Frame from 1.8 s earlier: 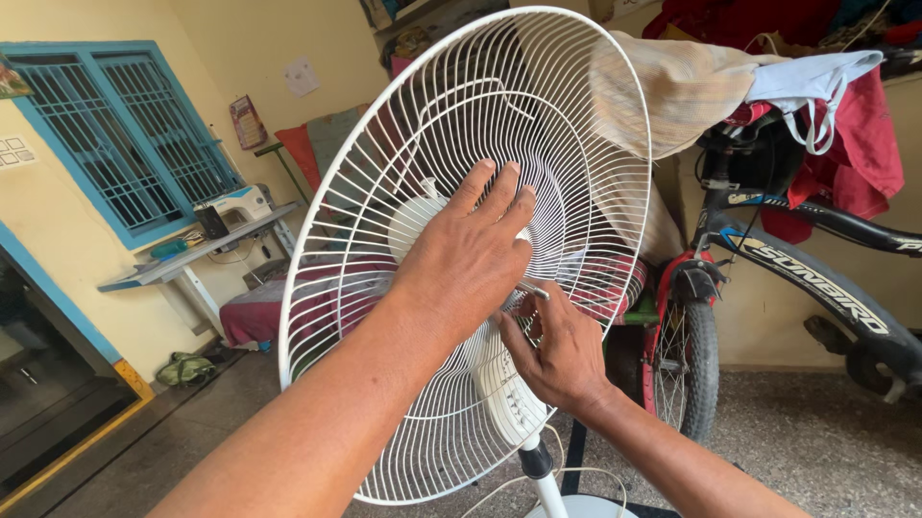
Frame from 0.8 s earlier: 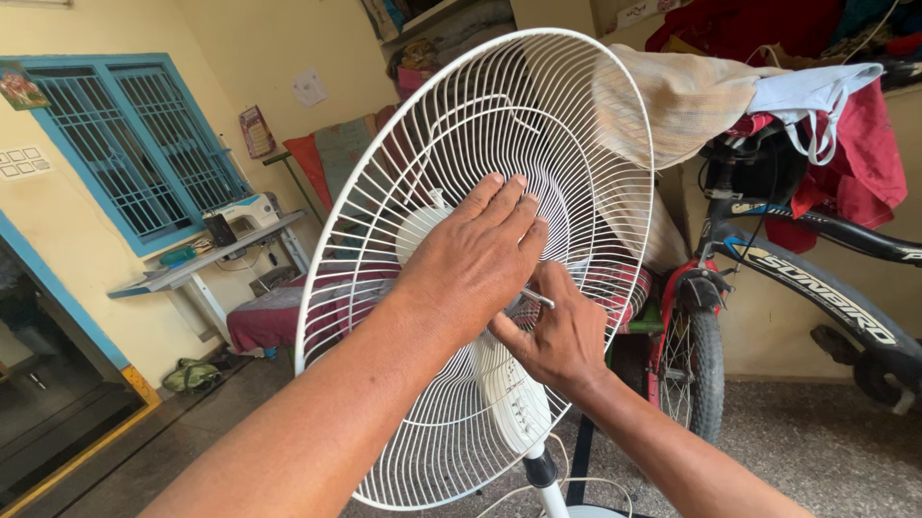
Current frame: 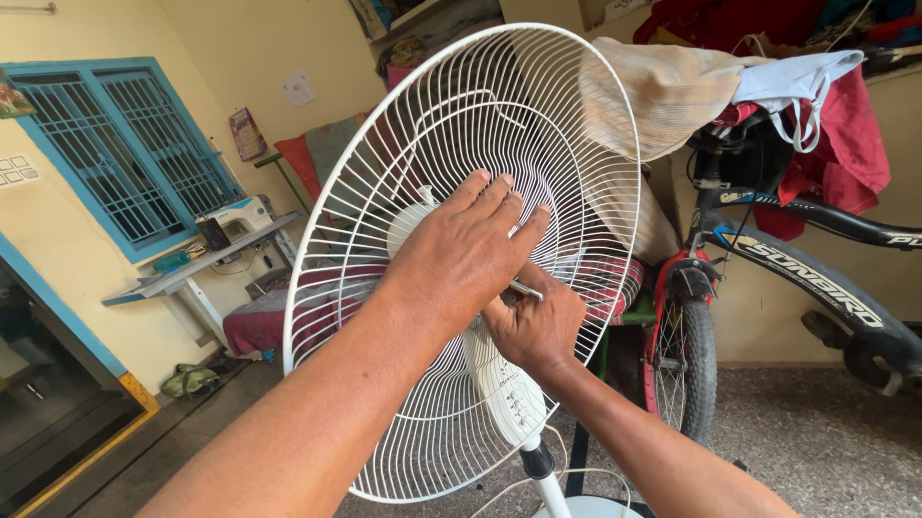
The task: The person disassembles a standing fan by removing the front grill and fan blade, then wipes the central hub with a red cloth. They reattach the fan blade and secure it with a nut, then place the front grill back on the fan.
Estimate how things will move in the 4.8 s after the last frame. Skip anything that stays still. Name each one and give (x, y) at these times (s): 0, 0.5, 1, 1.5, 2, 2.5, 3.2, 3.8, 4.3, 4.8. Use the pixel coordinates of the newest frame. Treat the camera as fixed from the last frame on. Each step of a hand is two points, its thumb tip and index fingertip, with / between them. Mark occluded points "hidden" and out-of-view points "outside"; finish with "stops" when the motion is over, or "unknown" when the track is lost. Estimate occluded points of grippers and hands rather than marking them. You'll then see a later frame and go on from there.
white plastic grill lock nut: hidden hidden hidden (488, 275) (488, 275) (484, 291) (470, 294) stops
left hand: (493, 265)/(542, 199) (499, 254)/(545, 199) (513, 331)/(578, 246) (587, 363)/(602, 296) (525, 403)/(526, 338) (342, 330)/(343, 291) (248, 312)/(233, 241) (466, 371)/(453, 337) (479, 372)/(469, 350) (493, 361)/(487, 353)
right hand: (473, 283)/(498, 267) (470, 292)/(502, 271) (566, 330)/(575, 283) (589, 366)/(592, 307) (545, 340)/(542, 286) (466, 328)/(504, 286) (447, 325)/(490, 278) (446, 329)/(499, 286) stops

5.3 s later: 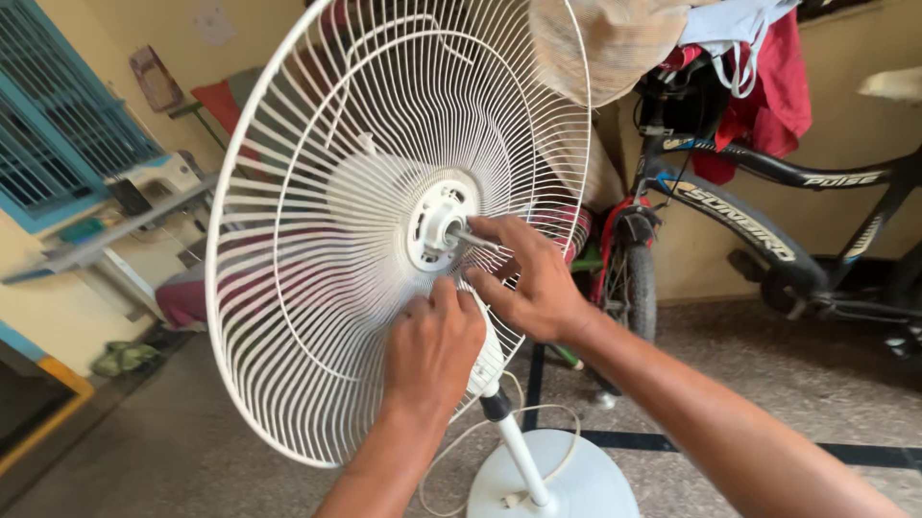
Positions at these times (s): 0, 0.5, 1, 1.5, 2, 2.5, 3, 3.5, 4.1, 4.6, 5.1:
white plastic grill lock nut: (445, 229) (462, 225) (479, 222) (496, 218) (484, 208) (485, 200) (487, 202) (493, 200) (498, 193) (496, 198) (477, 200)
left hand: (454, 313)/(449, 300) (466, 196)/(458, 189) (466, 213)/(467, 198) (466, 208)/(494, 152) (437, 242)/(497, 124) (490, 5)/outside outside outside outside outside unknown
right hand: (468, 274)/(469, 215) (464, 252)/(495, 219) (459, 253)/(494, 239) (460, 248)/(499, 181) (457, 239)/(490, 187) (456, 237)/(502, 188) (453, 234)/(506, 197) (455, 227)/(507, 201) (459, 203)/(510, 210) (459, 197)/(509, 209) (473, 235)/(503, 211)

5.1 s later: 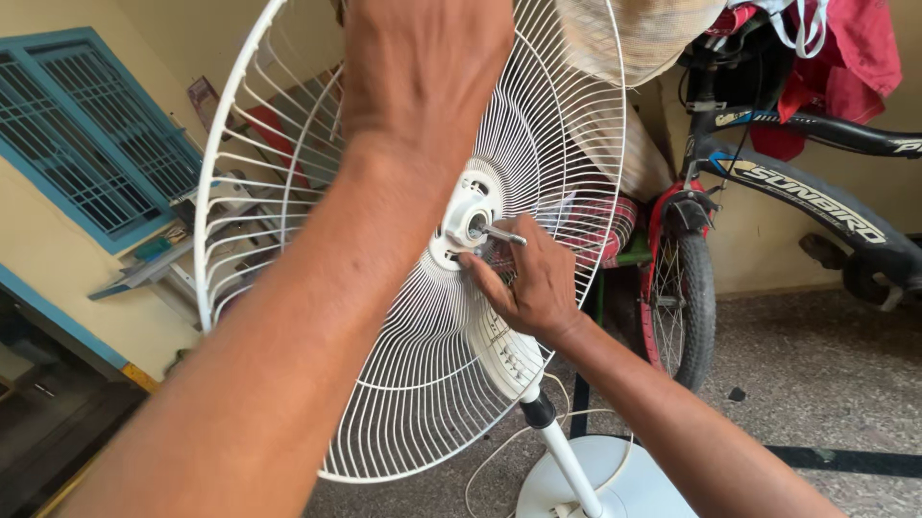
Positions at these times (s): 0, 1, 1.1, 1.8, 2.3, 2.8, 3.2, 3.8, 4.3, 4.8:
right hand: (463, 257)/(494, 230) (481, 247)/(491, 232) (491, 244)/(493, 219) (539, 306)/(489, 241) (547, 317)/(506, 254) (661, 334)/(603, 276) outside/(877, 352) outside outside outside

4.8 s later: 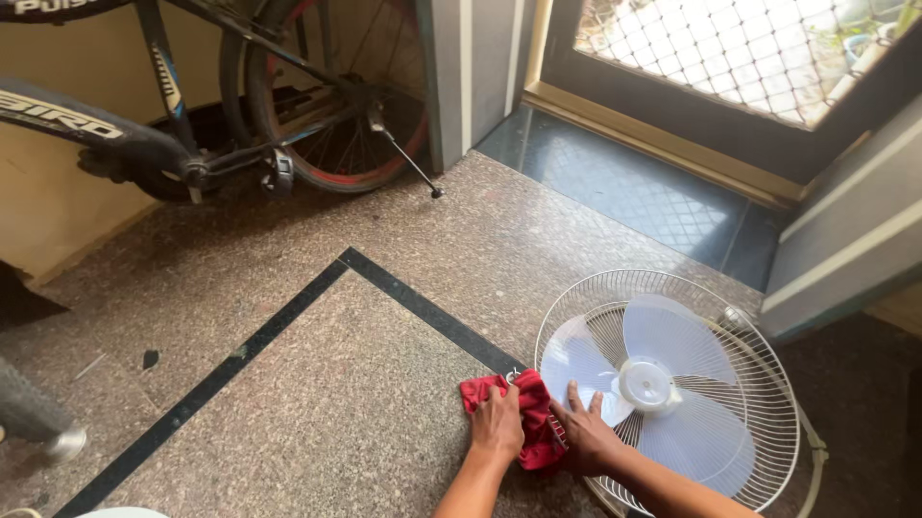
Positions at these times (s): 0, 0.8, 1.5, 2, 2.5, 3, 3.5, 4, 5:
red cloth: (519, 414) (415, 427) (351, 496) (330, 502) (72, 445) hidden hidden hidden hidden
white wire front fan grill: (666, 391) (464, 323) (289, 367) stops
pale blue fan blade: (648, 387) (460, 325) (289, 366) (289, 366) (289, 366) (289, 366) (289, 366) hidden hidden
cream fan rim ring: (699, 453) (551, 372) (405, 354) (405, 354) (405, 354) hidden hidden hidden hidden
left hand: (513, 415)/(511, 393) (399, 417)/(406, 386) (340, 459)/(339, 458) (300, 481)/(306, 459) outside/(35, 396) unknown
right hand: (558, 470)/(549, 395) (482, 418)/(430, 410) (391, 444)/(351, 451) (379, 444)/(347, 420) (158, 431)/(124, 369) unknown

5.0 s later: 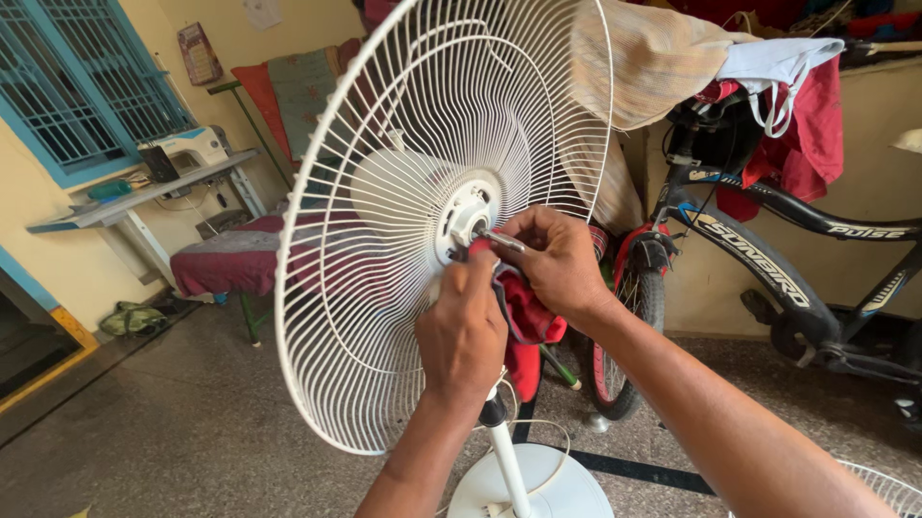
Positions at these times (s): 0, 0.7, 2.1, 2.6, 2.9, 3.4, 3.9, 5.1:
red cloth: (524, 317) (527, 306) (524, 309) (520, 304) (520, 290) (525, 294) (519, 281) (558, 236)
left hand: (481, 275)/(482, 248) (490, 247)/(478, 257) (493, 271)/(479, 237) (485, 265)/(481, 228) (488, 269)/(481, 228) (493, 269)/(474, 227) (496, 268)/(479, 227) (530, 296)/(476, 233)
right hand: (497, 242)/(502, 239) (505, 224)/(501, 222) (501, 245)/(495, 236) (502, 272)/(493, 240) (508, 241)/(506, 231) (504, 241)/(495, 233) (510, 220)/(506, 219) (484, 215)/(494, 195)

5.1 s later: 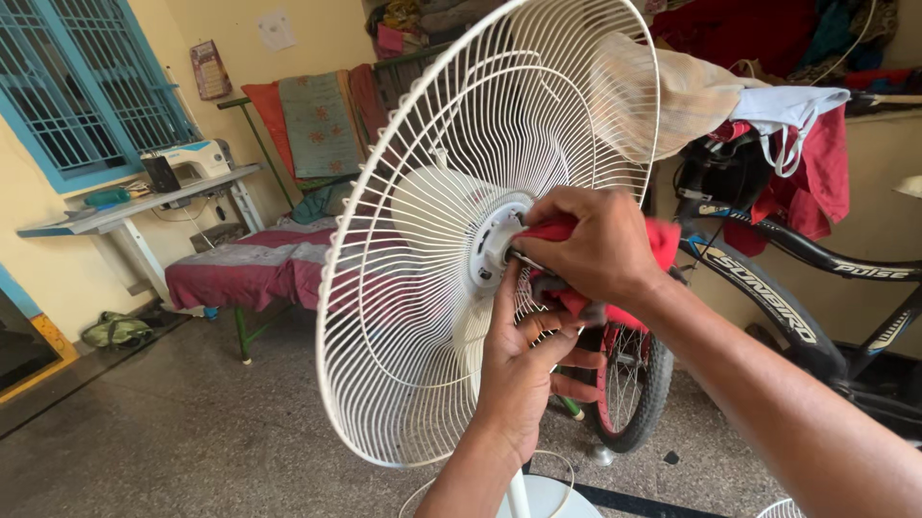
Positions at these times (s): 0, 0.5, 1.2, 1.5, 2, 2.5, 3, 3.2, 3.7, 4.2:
red cloth: (598, 266) (583, 309) (594, 324) (564, 324) (539, 314) (528, 305) (540, 313) (545, 316) (536, 271) (548, 266)
left hand: (571, 327)/(509, 260) (575, 332)/(504, 260) (560, 349)/(504, 292) (560, 331)/(516, 284) (541, 337)/(488, 272) (529, 321)/(493, 268) (534, 324)/(513, 268) (531, 334)/(514, 272) (537, 277)/(501, 216) (521, 262)/(508, 188)
right hand: (521, 243)/(531, 223) (534, 249)/(539, 246) (568, 260)/(577, 259) (561, 276)/(566, 271) (531, 290)/(532, 277) (526, 270)/(530, 257) (544, 287)/(535, 282) (541, 298)/(527, 292) (526, 258)/(518, 239) (526, 252)/(522, 236)

